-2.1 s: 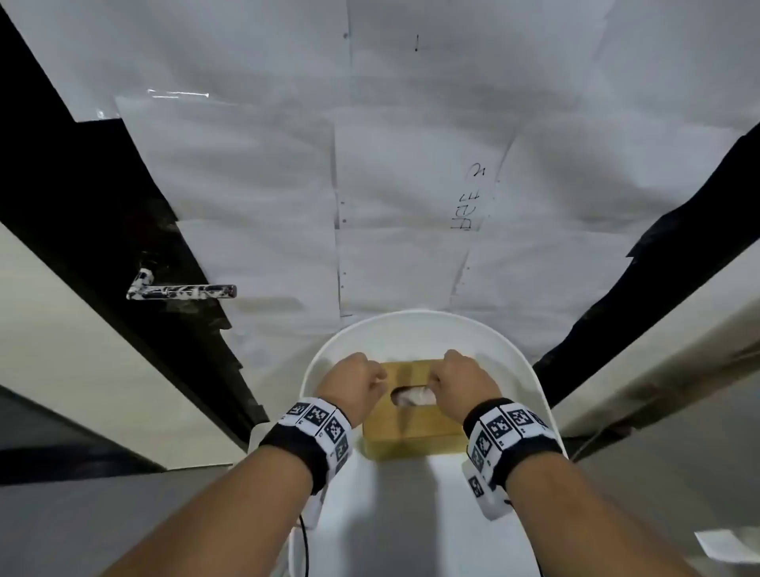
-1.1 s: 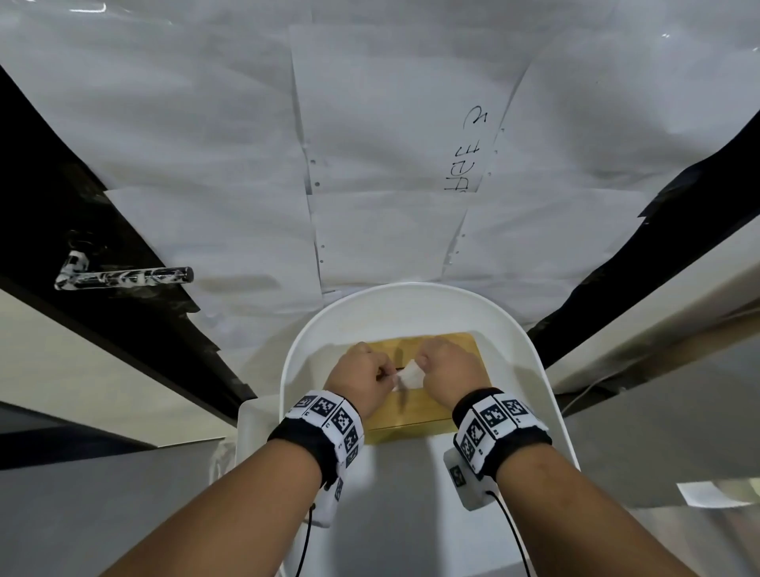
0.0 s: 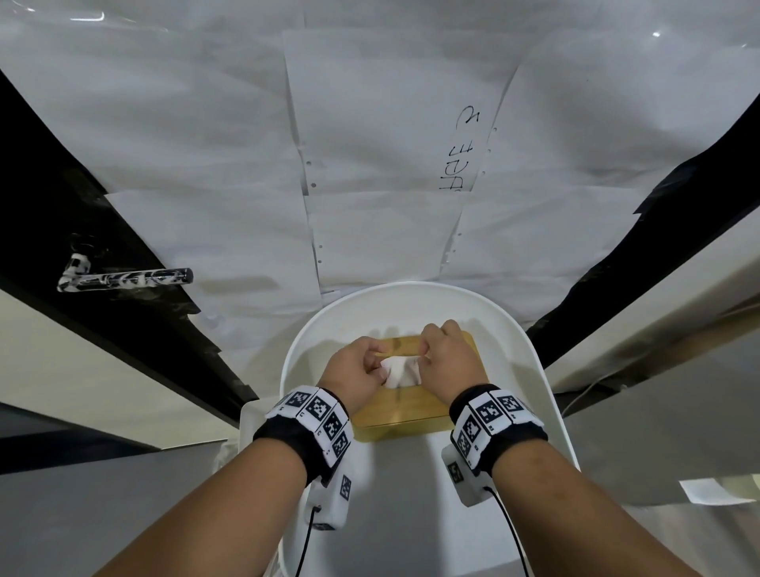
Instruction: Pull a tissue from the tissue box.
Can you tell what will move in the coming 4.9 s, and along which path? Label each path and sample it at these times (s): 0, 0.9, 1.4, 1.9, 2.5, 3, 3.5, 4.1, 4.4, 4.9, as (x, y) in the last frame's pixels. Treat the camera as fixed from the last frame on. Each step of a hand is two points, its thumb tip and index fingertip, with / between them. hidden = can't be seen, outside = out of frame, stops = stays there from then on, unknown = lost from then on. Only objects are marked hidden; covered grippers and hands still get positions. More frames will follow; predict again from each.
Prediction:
white tissue: (401, 371) (399, 369) (400, 378) (399, 378) (404, 376) (406, 375) (425, 359) (400, 356) (386, 362) (314, 361)
left hand: (383, 369)/(388, 354) (395, 372)/(393, 357) (397, 378)/(392, 357) (373, 383)/(385, 380) (401, 373)/(398, 376) (392, 381)/(402, 385) (388, 388)/(385, 388) (378, 349)/(369, 348) (361, 340)/(360, 351) (287, 366)/(294, 341)
right hand: (425, 360)/(422, 353) (418, 365)/(414, 369) (417, 372)/(414, 374) (404, 363)/(414, 360) (413, 364)/(406, 369) (422, 358)/(415, 365) (450, 320)/(437, 322) (447, 336)/(432, 327) (448, 343)/(424, 337) (355, 322)/(339, 312)

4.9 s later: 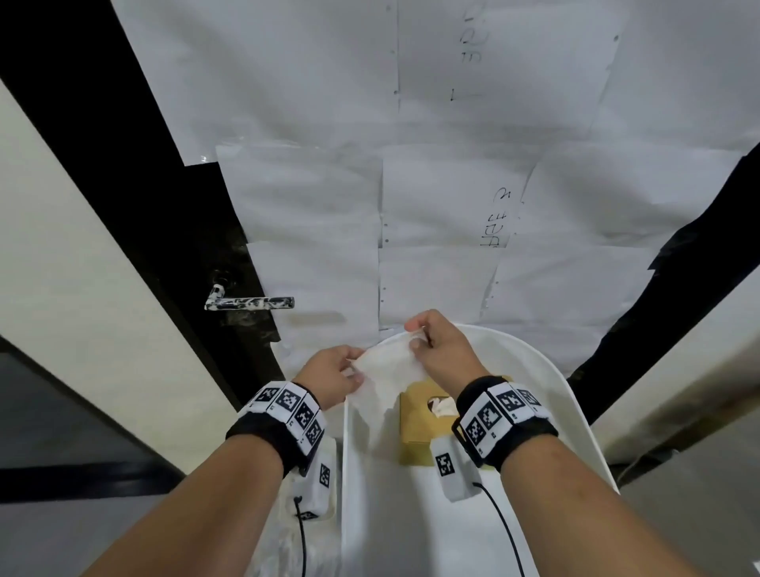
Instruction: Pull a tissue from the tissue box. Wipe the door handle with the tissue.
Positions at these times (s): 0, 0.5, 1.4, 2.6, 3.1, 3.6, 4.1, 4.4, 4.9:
white tissue: (385, 369) (260, 372) (233, 337) (286, 283) (281, 288) (285, 303) stops
left hand: (360, 376)/(365, 358) (252, 347)/(251, 370) (224, 309)/(231, 321) (157, 267)/(133, 268) (160, 267)/(138, 275) stops
right hand: (418, 339)/(408, 330) (291, 327)/(286, 324) (243, 323)/(247, 320) (297, 280)/(301, 289) (289, 290)/(287, 285) (297, 307)/(292, 304) (299, 300)/(285, 293) (303, 305)/(292, 309) (303, 304)/(289, 297)

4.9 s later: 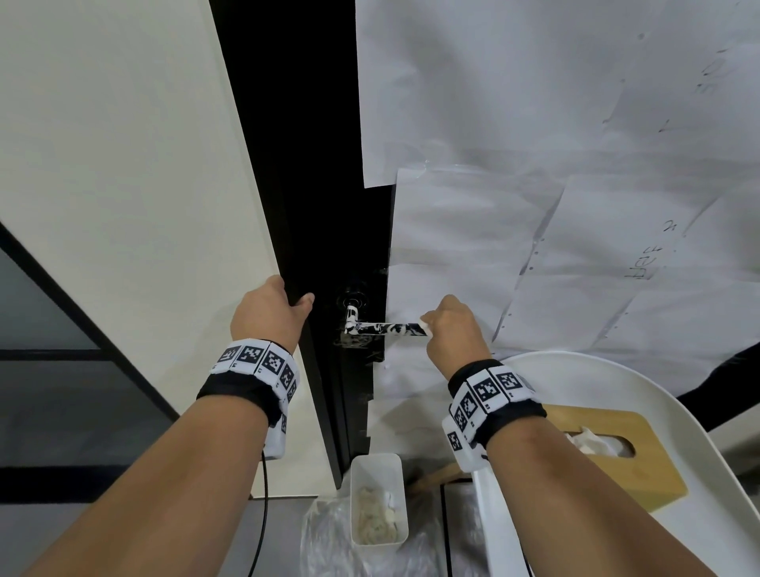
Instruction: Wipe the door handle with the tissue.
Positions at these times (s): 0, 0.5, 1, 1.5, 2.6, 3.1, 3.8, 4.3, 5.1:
white tissue: (425, 327) (412, 326) (423, 327) (432, 335) (426, 327) (421, 329) (409, 328) (417, 329) (408, 330)
right hand: (450, 333)/(427, 323) (442, 331)/(409, 316) (442, 330)/(422, 322) (446, 333)/(430, 322) (438, 330)/(428, 324) (438, 335)/(430, 340) (429, 337)/(414, 329) (433, 324)/(415, 316) (428, 341)/(417, 343)

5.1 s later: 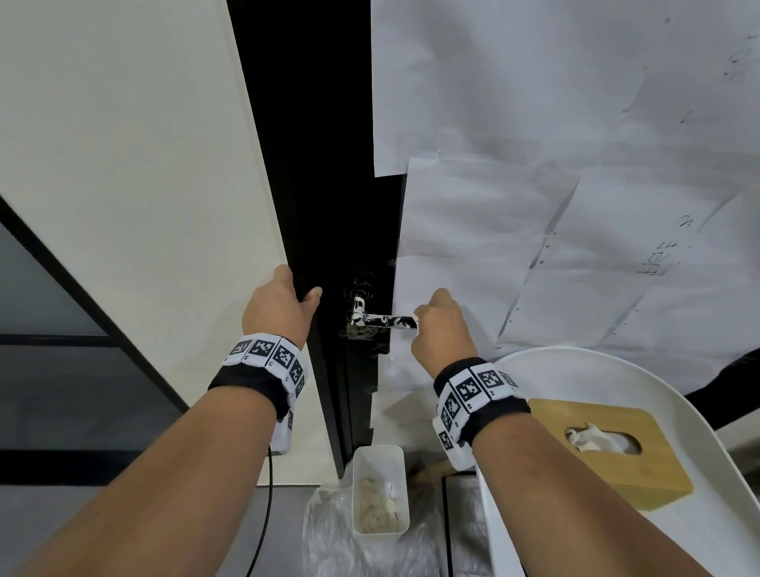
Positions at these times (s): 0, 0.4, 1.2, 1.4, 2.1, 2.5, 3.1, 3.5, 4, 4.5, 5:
white tissue: (416, 322) (421, 316) (414, 321) (436, 322) (422, 316) (413, 313) (401, 324) (416, 326) (414, 326) stops
right hand: (436, 334)/(424, 335) (445, 305)/(427, 297) (432, 320)/(413, 309) (457, 322)/(436, 310) unknown

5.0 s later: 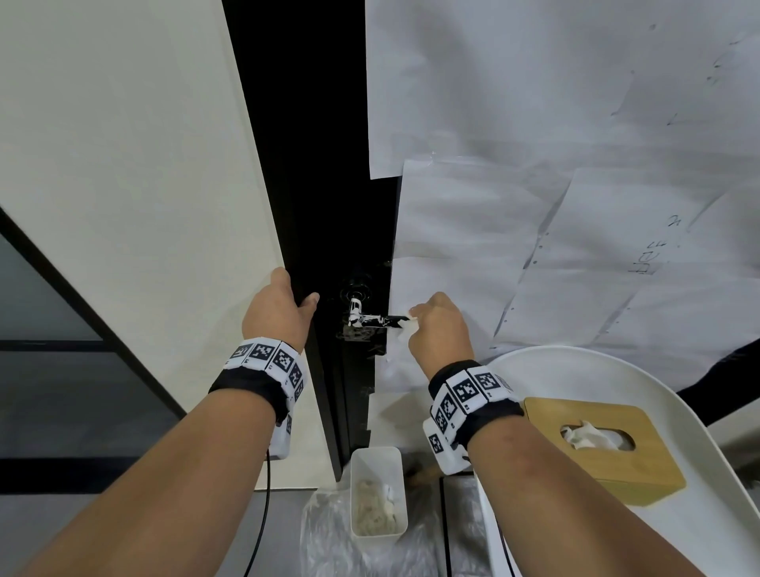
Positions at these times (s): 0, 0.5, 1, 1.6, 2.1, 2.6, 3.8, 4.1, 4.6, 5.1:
white tissue: (406, 328) (393, 322) (377, 312) (369, 312) (373, 310) (378, 310) (376, 340) (379, 338) (412, 364) (412, 320)
left hand: (311, 292)/(286, 293) (313, 292)/(284, 297) (318, 289)/(310, 297) (351, 309)/(347, 317) (320, 289)/(324, 295) (324, 275)/(325, 286) (366, 316)/(368, 321) (374, 307)/(376, 313) (405, 347)/(395, 329) (386, 312)/(394, 303)
right hand: (431, 329)/(411, 313) (416, 312)/(398, 305) (402, 301)/(383, 290) (398, 307)/(385, 297) (429, 309)/(407, 306) (430, 308)/(418, 299) (409, 302)/(409, 300) (398, 323)/(396, 322) (418, 342)/(413, 346) (436, 314)/(422, 301)

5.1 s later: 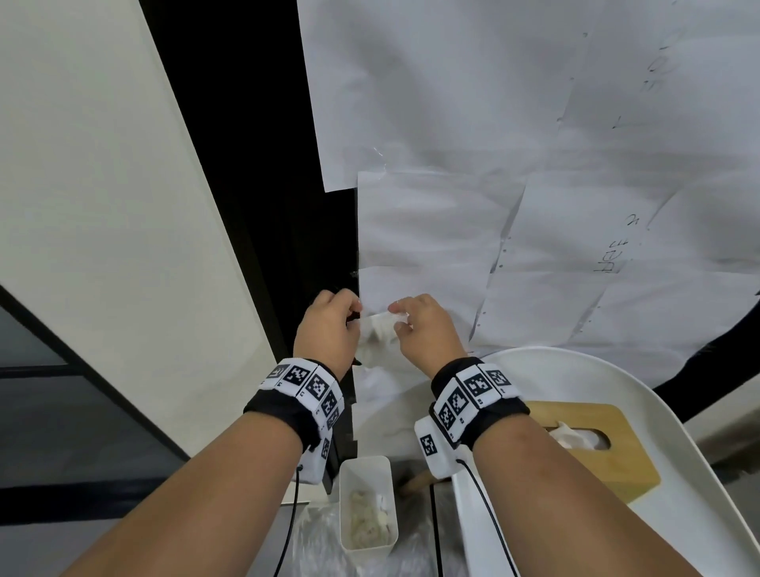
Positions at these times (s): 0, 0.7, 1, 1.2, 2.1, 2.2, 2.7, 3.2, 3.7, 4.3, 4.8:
white tissue: (379, 330) (382, 332) (379, 334) (380, 335) (369, 334) (368, 334) (363, 333) (359, 324) (375, 386) (368, 335) (342, 360)
left hand: (353, 323)/(361, 314) (362, 340)/(371, 331) (368, 339)/(366, 342) (376, 342)/(365, 347) (336, 347)/(356, 338) (336, 348)/(357, 339) (336, 349)/(351, 344) (341, 358)/(345, 352) (364, 373)/(369, 370) (371, 349)/(356, 343) (346, 372)/(341, 362)
right hand: (403, 323)/(389, 310) (415, 319)/(406, 318) (402, 328)/(398, 325) (403, 330)/(399, 326) (395, 330)/(395, 327) (396, 330)/(397, 330) stops

